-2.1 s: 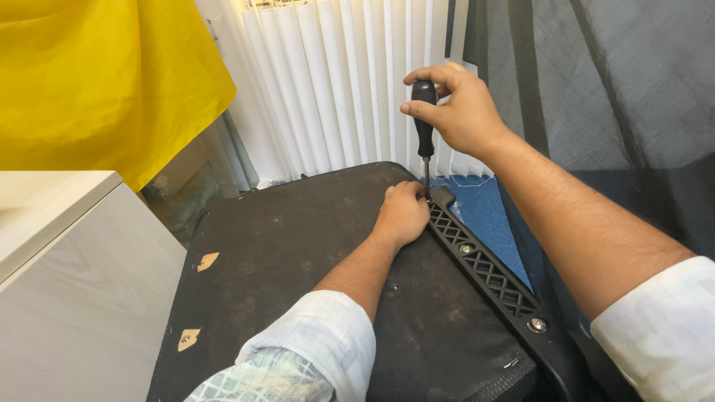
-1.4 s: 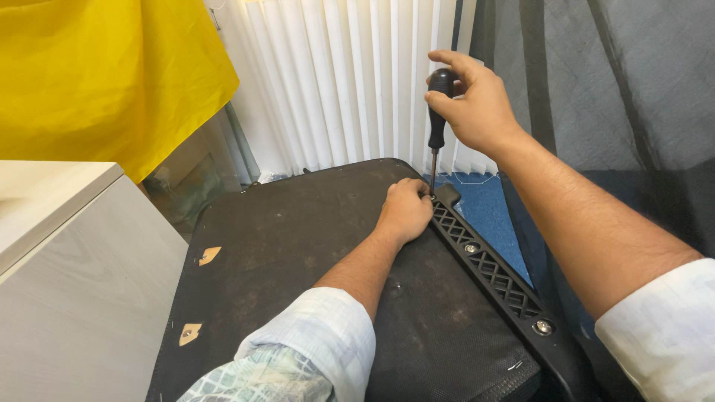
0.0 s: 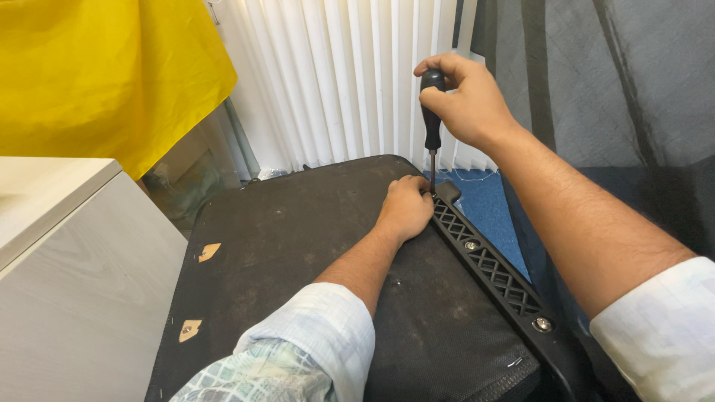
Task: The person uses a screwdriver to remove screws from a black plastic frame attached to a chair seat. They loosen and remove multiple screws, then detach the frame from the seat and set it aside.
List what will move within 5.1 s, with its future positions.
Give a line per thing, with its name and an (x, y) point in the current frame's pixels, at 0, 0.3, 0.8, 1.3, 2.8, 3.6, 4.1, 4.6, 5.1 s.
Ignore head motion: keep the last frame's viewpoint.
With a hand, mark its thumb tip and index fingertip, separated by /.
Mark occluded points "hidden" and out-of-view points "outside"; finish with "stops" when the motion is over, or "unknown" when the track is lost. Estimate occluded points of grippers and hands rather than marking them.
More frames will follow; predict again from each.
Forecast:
right hand: (425, 95)/(419, 75) (412, 102)/(416, 76) (414, 97)/(423, 80) (418, 90)/(425, 74) (420, 94)/(429, 69) (440, 86)/(429, 68) (430, 86)/(434, 58) (414, 97)/(418, 77) (416, 89)/(426, 70)

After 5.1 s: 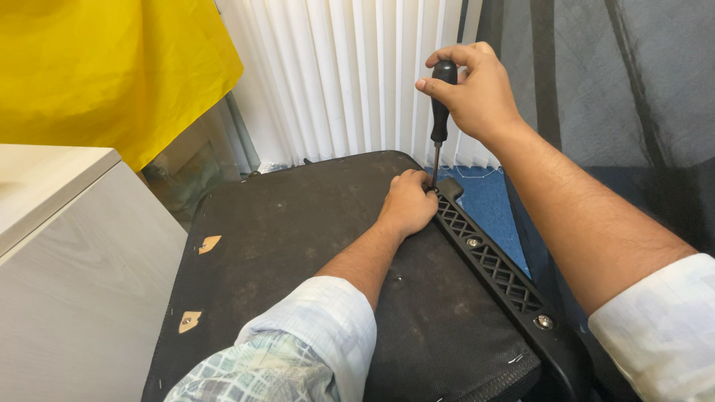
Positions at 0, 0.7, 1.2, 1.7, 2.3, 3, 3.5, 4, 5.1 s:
right hand: (421, 84)/(431, 65) (438, 84)/(438, 60) (429, 89)/(429, 68) (420, 92)/(435, 66) (432, 90)/(443, 65) (443, 85)/(438, 59) (431, 87)/(437, 57) (428, 90)/(434, 61) (426, 91)/(431, 66)

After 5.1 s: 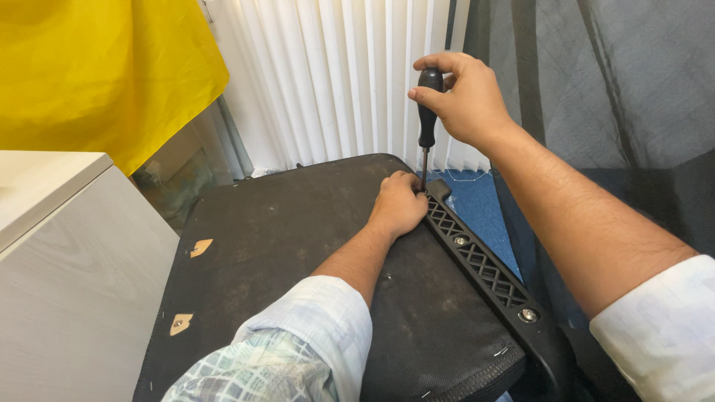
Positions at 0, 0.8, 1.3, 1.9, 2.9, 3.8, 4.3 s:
right hand: (415, 94)/(419, 71) (430, 88)/(426, 69) (427, 92)/(431, 65) (437, 85)/(428, 57) (439, 89)/(429, 62) (428, 92)/(432, 76) (424, 91)/(430, 79)

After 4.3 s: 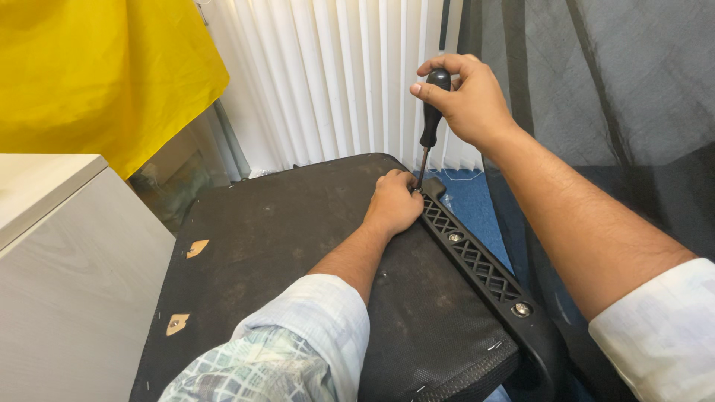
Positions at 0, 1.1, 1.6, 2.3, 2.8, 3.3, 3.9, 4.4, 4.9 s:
black-handled screwdriver: (431, 123) (456, 127) (478, 161) (459, 129) (438, 126) (416, 120) (419, 120) (425, 120) (425, 122)
right hand: (418, 91)/(424, 80) (458, 103)/(464, 76) (488, 152)/(510, 129) (465, 106)/(491, 73) (437, 100)/(452, 71) (402, 97)/(412, 73) (412, 99)/(408, 75) (419, 98)/(422, 64) (428, 99)/(419, 68)

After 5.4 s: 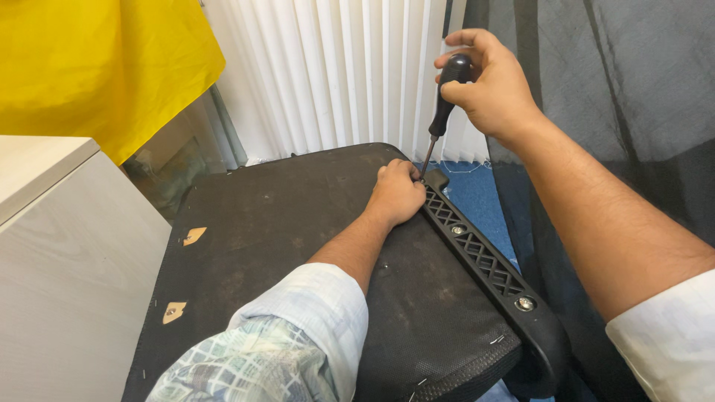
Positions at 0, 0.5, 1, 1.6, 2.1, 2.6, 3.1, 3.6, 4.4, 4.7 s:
black-handled screwdriver: (442, 112) (461, 121) (477, 144) (485, 195) (505, 131) (481, 168) (470, 218) (468, 218) (490, 199) (495, 188)
left hand: (416, 185)/(415, 176) (416, 185)/(417, 176) (417, 185)/(419, 176) (413, 179)/(420, 173) (416, 177)/(420, 171) (415, 177)/(420, 172) (421, 177)/(421, 173) (415, 173)/(416, 170) (419, 171)/(419, 173) (406, 163)/(411, 165)
right hand: (444, 86)/(446, 42) (466, 105)/(458, 77) (492, 137)/(488, 110) (502, 208)/(511, 184) (531, 113)/(559, 79) (502, 165)/(505, 135) (479, 249)/(474, 231) (478, 255)/(472, 236) (510, 209)/(530, 167) (546, 169)/(562, 151)

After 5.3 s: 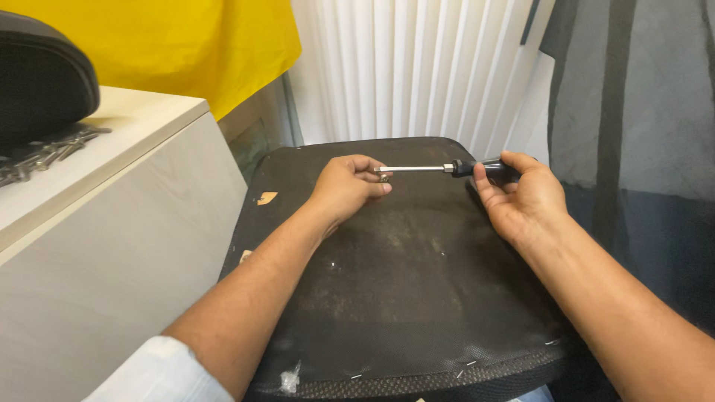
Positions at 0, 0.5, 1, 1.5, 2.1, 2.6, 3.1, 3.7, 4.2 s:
black-handled screwdriver: (456, 169) (423, 181) (363, 205) (409, 199) (529, 148) (554, 144) (551, 145) (540, 147) (534, 149)
left hand: (393, 182)/(394, 169) (265, 162)/(269, 152) (103, 142)/(100, 126) (53, 165)/(57, 146) (440, 218)/(442, 198) (505, 235)/(514, 220) (503, 234)/(514, 219) (515, 231)/(512, 225) (513, 222)/(519, 221)
right hand: (508, 154)/(503, 161) (460, 133)/(443, 149) (364, 148)/(355, 165) (408, 140)/(399, 157) (549, 85)/(530, 95) (579, 73)/(580, 68) (552, 85)/(599, 68) (577, 65)/(545, 88) (598, 61)/(521, 122)

